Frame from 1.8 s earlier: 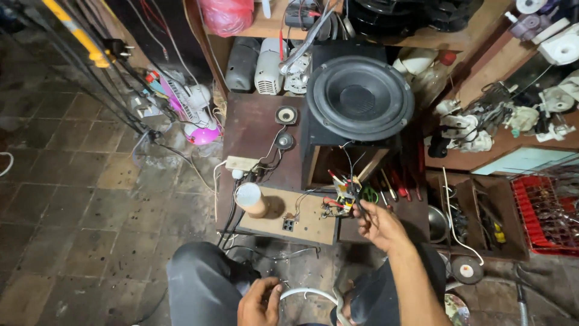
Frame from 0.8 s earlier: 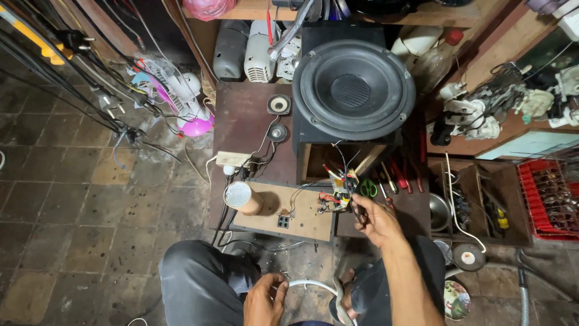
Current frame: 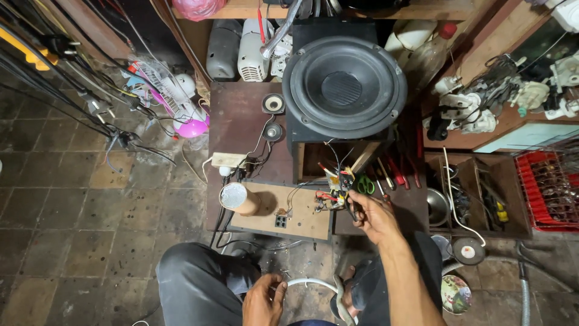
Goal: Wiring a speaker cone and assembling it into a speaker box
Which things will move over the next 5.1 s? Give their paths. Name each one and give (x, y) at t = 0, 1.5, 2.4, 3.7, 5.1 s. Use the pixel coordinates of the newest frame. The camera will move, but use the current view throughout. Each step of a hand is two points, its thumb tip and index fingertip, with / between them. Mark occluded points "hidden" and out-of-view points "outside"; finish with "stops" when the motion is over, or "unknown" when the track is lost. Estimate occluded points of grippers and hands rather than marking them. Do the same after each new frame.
left hand: (281, 287)/(280, 284) (298, 257)/(300, 252) (347, 197)/(345, 180) (347, 203)/(345, 179) (350, 204)/(341, 193)

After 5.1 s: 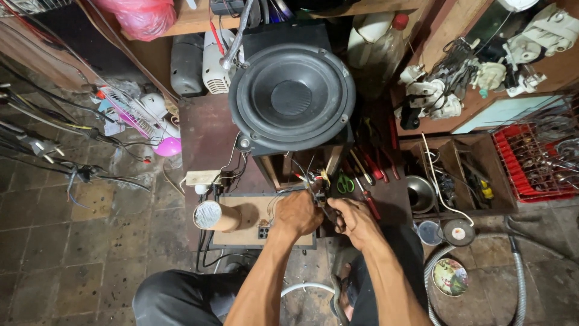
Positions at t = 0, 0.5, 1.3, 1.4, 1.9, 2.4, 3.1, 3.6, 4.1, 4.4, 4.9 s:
left hand: (323, 211)/(316, 201) (317, 212)/(316, 196) (319, 211)/(319, 191) (315, 211)/(318, 188) (316, 211)/(318, 187) (319, 213)/(319, 194) (318, 213)/(318, 200) (319, 215)/(318, 193) (320, 216)/(319, 198) (323, 213)/(320, 192) (321, 216)/(320, 191)

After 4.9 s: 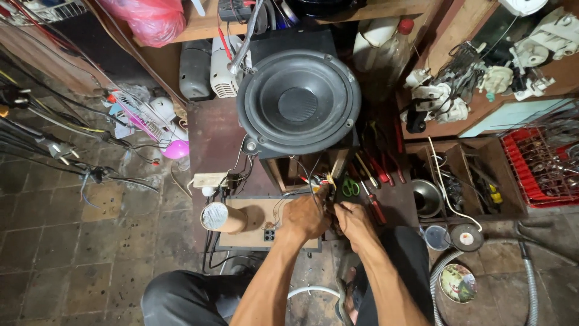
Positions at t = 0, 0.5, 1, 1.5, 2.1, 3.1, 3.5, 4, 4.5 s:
left hand: (325, 219)/(324, 194) (323, 218)/(322, 208) (325, 215)/(319, 211) (325, 215)/(321, 210) (325, 217)/(324, 200) (327, 218)/(318, 215) (327, 220)/(317, 219) (324, 218)/(322, 208) (327, 216)/(320, 217)

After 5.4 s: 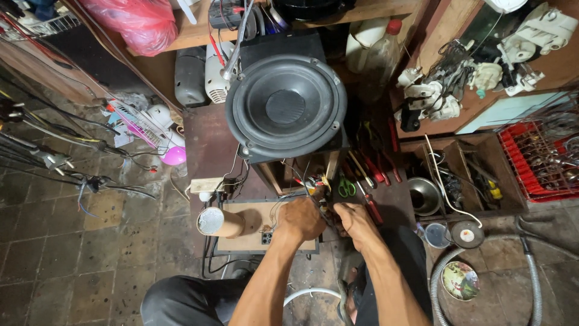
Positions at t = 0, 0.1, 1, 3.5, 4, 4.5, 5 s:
left hand: (323, 220)/(318, 213) (322, 220)/(315, 213) outside/(297, 316) (287, 321)/(286, 317) (288, 315)/(286, 310) (289, 315)/(289, 313) outside/(296, 319)

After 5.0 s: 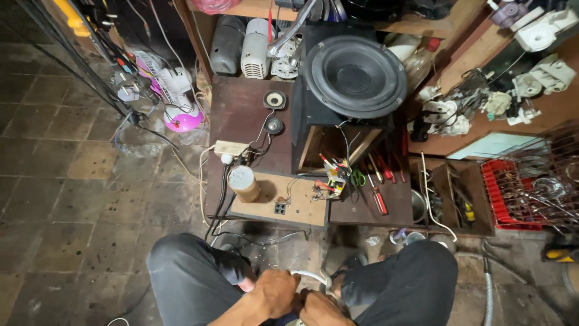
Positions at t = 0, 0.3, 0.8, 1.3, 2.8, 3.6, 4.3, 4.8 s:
left hand: (296, 298)/(288, 286) (274, 278)/(266, 273) (281, 279)/(273, 267) (279, 279)/(271, 271) stops

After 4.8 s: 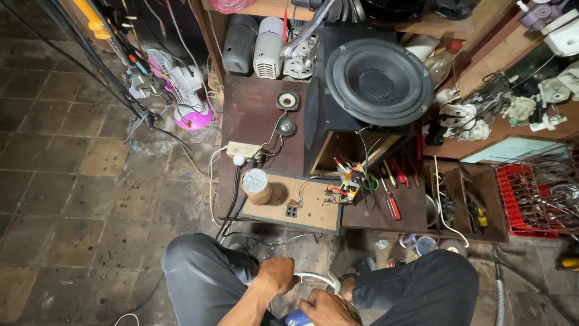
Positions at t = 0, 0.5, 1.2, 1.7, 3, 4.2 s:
black power cord with plug: (240, 204) (240, 204) (239, 201) (239, 204) (243, 178) (237, 164)
left hand: (294, 281)/(283, 277) (288, 279)/(280, 279) (236, 220)/(234, 218) (238, 217)/(234, 215) (227, 180)/(227, 177) (245, 143)/(223, 140)
right hand: (305, 304)/(315, 309) (305, 304)/(313, 307) (247, 209)/(272, 180) (248, 199)/(263, 171) (235, 205)/(242, 197) (233, 173)/(226, 170)

